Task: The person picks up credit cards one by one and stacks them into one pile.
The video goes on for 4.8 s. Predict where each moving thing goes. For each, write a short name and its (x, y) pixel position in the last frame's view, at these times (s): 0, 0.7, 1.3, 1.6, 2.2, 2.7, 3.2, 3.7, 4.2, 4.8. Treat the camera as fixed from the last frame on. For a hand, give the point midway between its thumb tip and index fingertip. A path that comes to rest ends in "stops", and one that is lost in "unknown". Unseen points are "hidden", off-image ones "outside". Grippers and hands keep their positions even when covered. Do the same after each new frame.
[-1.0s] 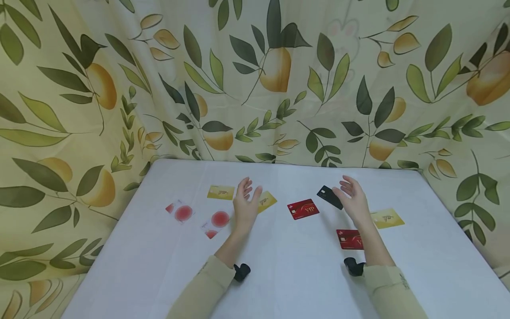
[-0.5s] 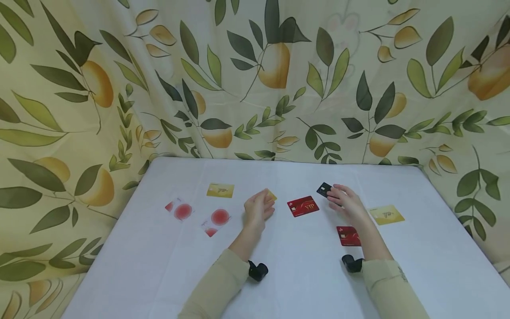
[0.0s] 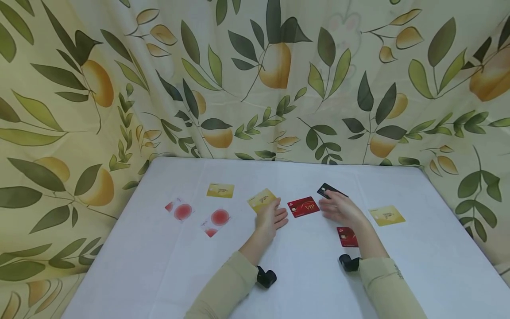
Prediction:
red VIP card: (303, 206) (302, 207) (303, 207) (304, 206) (303, 208) (304, 209) (300, 208) (297, 202) (291, 208) (284, 220)
left hand: (288, 199) (294, 200) (294, 201) (293, 201) (291, 201) (293, 204) (294, 204) (292, 203) (286, 207) (278, 218)
right hand: (336, 190) (335, 191) (335, 192) (334, 193) (333, 200) (331, 204) (324, 206) (323, 202) (317, 207) (310, 219)

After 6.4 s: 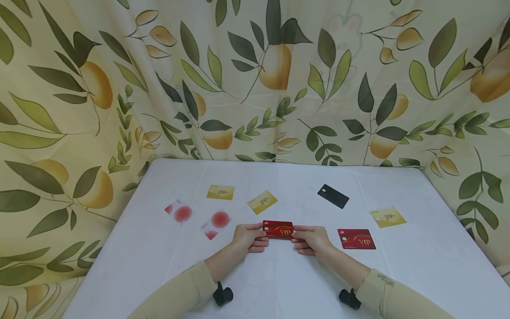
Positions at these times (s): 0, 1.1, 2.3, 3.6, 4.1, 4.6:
left hand: (273, 227) (274, 228) (274, 227) (252, 204) stops
right hand: (302, 229) (302, 230) (301, 231) (299, 190) (294, 186) (292, 186)

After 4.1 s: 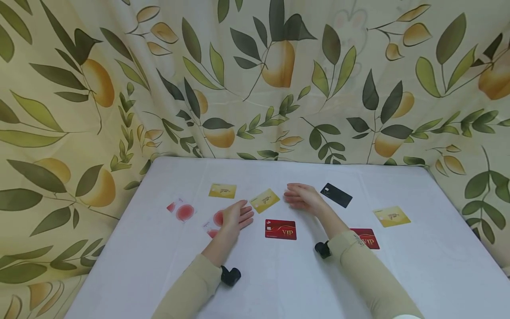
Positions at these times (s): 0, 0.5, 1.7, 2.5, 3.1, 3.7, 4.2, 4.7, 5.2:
gold VIP card: (265, 200) (265, 200) (265, 199) (267, 199) (268, 201) (270, 201) (269, 202) (272, 200) (277, 208)
left hand: (255, 200) (257, 201) (258, 199) (257, 198) (257, 199) (261, 200) (266, 202) (269, 203) (273, 209)
right hand: (297, 185) (295, 185) (294, 185) (296, 187) (297, 191) (294, 197) (292, 200) (295, 201) (300, 208)

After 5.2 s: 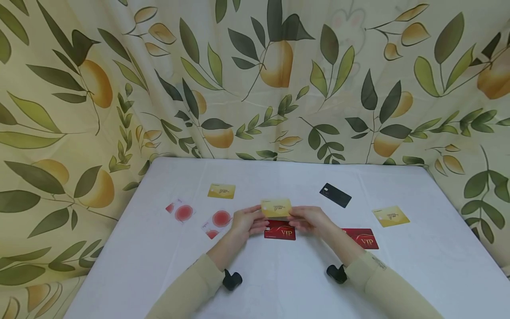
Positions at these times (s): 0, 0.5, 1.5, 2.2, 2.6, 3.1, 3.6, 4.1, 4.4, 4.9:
gold VIP card: (276, 208) (280, 217) (280, 227) stops
left hand: (272, 209) (275, 218) (276, 228) (275, 227) (275, 227) (275, 228) (275, 228) (274, 229) (274, 229) (276, 225)
right hand: (299, 208) (304, 218) (303, 228) (302, 228) (301, 228) (301, 228) (301, 229) (300, 229) (301, 229) (309, 224)

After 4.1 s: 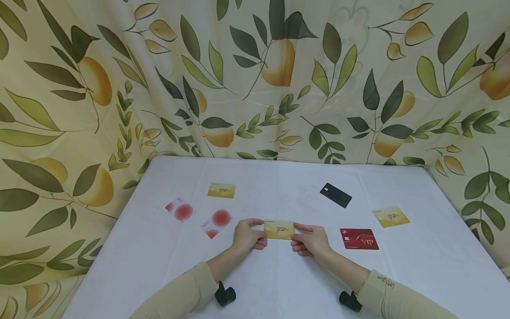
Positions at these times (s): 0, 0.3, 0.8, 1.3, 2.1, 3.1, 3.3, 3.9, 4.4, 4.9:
left hand: (274, 229) (274, 229) (276, 225) (293, 225) (327, 228) (350, 235) (351, 235) (350, 235) (347, 233) (346, 232)
right hand: (301, 229) (301, 229) (310, 224) (331, 225) (380, 227) (392, 232) (390, 232) (393, 231) (393, 233) (390, 233)

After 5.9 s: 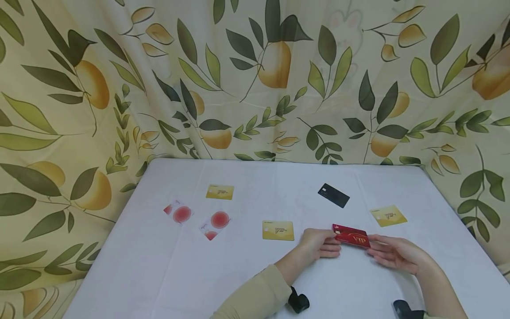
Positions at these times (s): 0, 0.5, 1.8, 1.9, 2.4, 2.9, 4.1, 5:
red VIP card: (351, 236) (342, 223) (303, 212) (300, 213) (287, 217) (279, 221) (278, 229) (278, 230)
left hand: (344, 232) (336, 221) (298, 211) (295, 212) (282, 216) (275, 221) (275, 228) (274, 230)
right hand: (379, 234) (367, 224) (329, 213) (326, 213) (312, 217) (303, 221) (301, 228) (299, 229)

